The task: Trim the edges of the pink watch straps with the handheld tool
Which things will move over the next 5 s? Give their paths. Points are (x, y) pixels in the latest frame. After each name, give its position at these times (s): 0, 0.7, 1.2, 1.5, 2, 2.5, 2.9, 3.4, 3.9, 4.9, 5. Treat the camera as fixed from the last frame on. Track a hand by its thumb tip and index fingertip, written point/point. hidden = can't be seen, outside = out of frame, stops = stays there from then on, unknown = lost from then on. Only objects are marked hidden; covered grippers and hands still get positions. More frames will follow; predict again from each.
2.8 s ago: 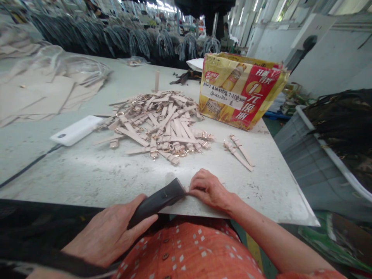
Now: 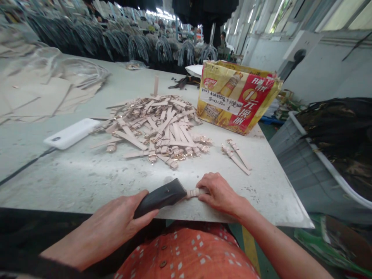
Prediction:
black handheld electric trimmer: (161, 197) (158, 195) (149, 200) (143, 204) (141, 206) (130, 173) (146, 158) (143, 151) (140, 145) (126, 186) (128, 186)
pink strap with buckle: (198, 192) (192, 191) (234, 145) (239, 156) stops
bunch of pink straps: (178, 145) (178, 145) (178, 145) (178, 145) (177, 147) (179, 149) (176, 160) (166, 168) (161, 153) stops
right hand: (199, 197)/(196, 193) (184, 198)/(185, 193) (225, 146)/(225, 142) (189, 145)/(185, 140) (180, 142)/(178, 141) (188, 145)/(193, 144) (180, 161)/(188, 159) (161, 171)/(163, 171) (152, 157)/(159, 152) (171, 151)/(168, 152) (170, 149)/(167, 147)

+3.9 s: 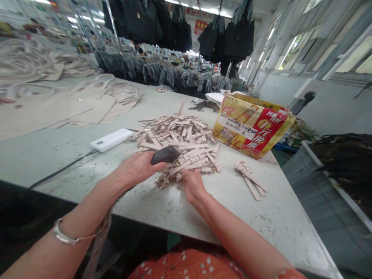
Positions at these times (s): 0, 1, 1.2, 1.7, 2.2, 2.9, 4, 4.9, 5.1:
black handheld electric trimmer: (164, 156) (148, 192) (149, 193) (150, 197) (151, 203) (168, 219) (173, 217) (169, 215) (173, 213)
bunch of pink straps: (184, 166) (180, 167) (181, 166) (180, 173) stops
pink strap with buckle: hidden hidden hidden hidden (192, 180) (198, 210) (199, 214) (202, 210) (203, 209)
left hand: (164, 162)/(157, 163) (146, 203)/(139, 205) (147, 205)/(139, 208) (146, 210)/(141, 211) (146, 219)/(140, 219) (159, 236)/(153, 239) (166, 231)/(160, 233) (163, 230)/(156, 233) (167, 224)/(161, 230)
right hand: (174, 169)/(179, 164) (188, 165)/(185, 166) (187, 163)/(185, 161) (187, 167)/(186, 162) (196, 189)/(186, 187) (200, 215)/(197, 218) (198, 215)/(201, 219) (206, 217)/(194, 204) (206, 217)/(195, 206)

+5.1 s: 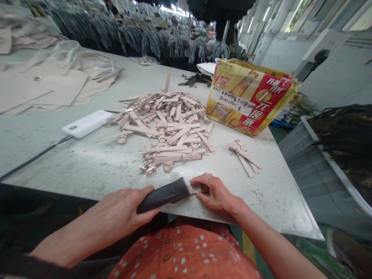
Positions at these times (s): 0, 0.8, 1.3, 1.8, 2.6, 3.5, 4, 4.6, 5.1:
black handheld electric trimmer: (163, 195) (164, 196) (184, 193) (185, 190) (181, 186) (165, 211) (173, 199) (170, 199) (162, 206)
pink strap with buckle: (196, 189) (200, 191) (211, 190) (211, 189) (210, 187) (199, 202) (197, 204) (213, 181) (243, 139)
left hand: (156, 207)/(152, 211) (159, 208)/(153, 210) (175, 204)/(171, 201) (177, 201)/(172, 200) (175, 196)/(170, 194) (156, 228)/(149, 230) (168, 214)/(161, 216) (164, 215)/(159, 214) (153, 225)/(153, 219)
right hand: (198, 196)/(187, 187) (203, 194)/(193, 189) (205, 195)/(193, 174) (205, 195)/(194, 174) (202, 192)/(194, 174) (200, 204)/(198, 209) (202, 201)/(202, 197) (215, 179)/(214, 177) (215, 147)/(212, 143)

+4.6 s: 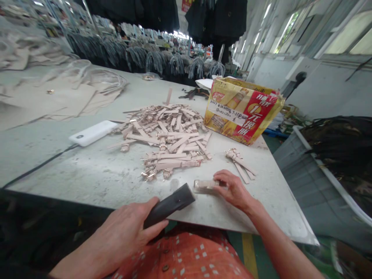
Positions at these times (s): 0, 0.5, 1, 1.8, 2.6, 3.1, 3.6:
black handheld electric trimmer: (170, 205) (161, 213) (159, 213) (160, 211) (169, 207) stops
pink strap with buckle: (210, 186) (239, 147) stops
pink strap with buckle: hidden hidden (190, 183) (197, 194) (194, 198) (193, 198) (197, 197)
left hand: (163, 220)/(158, 220) (152, 232)/(151, 227) (150, 230)/(152, 224) (153, 223)/(151, 223) (163, 219)/(155, 223) (163, 216)/(156, 215) (163, 215)/(158, 211)
right hand: (212, 185)/(212, 184) (212, 154)/(210, 151) (189, 167)/(192, 170) (202, 193)/(195, 194) (192, 201)/(191, 203) (194, 201)/(197, 204) (199, 197)/(194, 192)

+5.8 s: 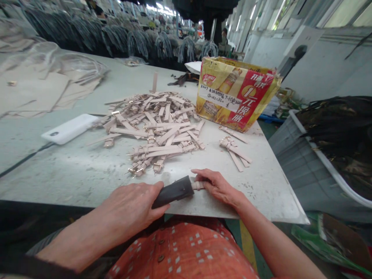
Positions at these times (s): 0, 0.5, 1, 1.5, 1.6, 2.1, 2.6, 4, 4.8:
black handheld electric trimmer: hidden (166, 181) (173, 184) (151, 190) (152, 196) (166, 192) (160, 195) (142, 201) (145, 202)
pink strap with buckle: (199, 185) (197, 183) (197, 181) (188, 190) (189, 190) (194, 191) (194, 188) (235, 141) (235, 141)
pink strap with buckle: hidden hidden hidden hidden hidden hidden hidden (162, 157) (194, 178)
right hand: (203, 184)/(187, 173) (202, 184)/(187, 174) (197, 184)/(192, 184) (194, 192)/(192, 197) (195, 192)/(192, 196) (194, 193)/(193, 197) (197, 194)/(192, 187) (166, 153)/(161, 156) (209, 181)/(196, 178)

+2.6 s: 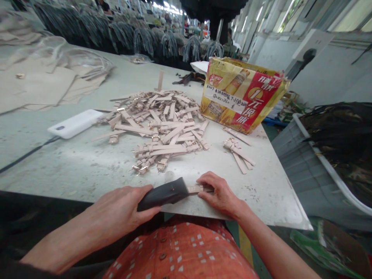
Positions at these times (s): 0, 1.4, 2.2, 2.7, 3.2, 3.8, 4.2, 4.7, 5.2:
black handheld electric trimmer: (163, 194) (146, 199) (149, 200) (154, 197) (156, 199) (166, 195) (152, 194) (155, 184) (154, 192)
pink strap with buckle: (198, 188) (240, 143) stops
pink strap with buckle: hidden (165, 156) (196, 178) (187, 180) (185, 187) (192, 186) (188, 186) (189, 184) (189, 195)
left hand: (157, 206)/(152, 206) (138, 215)/(135, 216) (141, 217)/(137, 216) (147, 212)/(140, 214) (149, 212)/(144, 216) (158, 206)/(154, 204) (146, 206)/(145, 202) (150, 195)/(147, 193) (146, 205)/(142, 206)
right hand: (200, 194)/(195, 187) (170, 152)/(164, 155) (212, 182)/(199, 179) (187, 183)/(184, 181) (187, 190)/(181, 190) (192, 189)/(185, 188) (192, 190)/(185, 186) (191, 188)/(185, 184) (193, 192)/(191, 197)

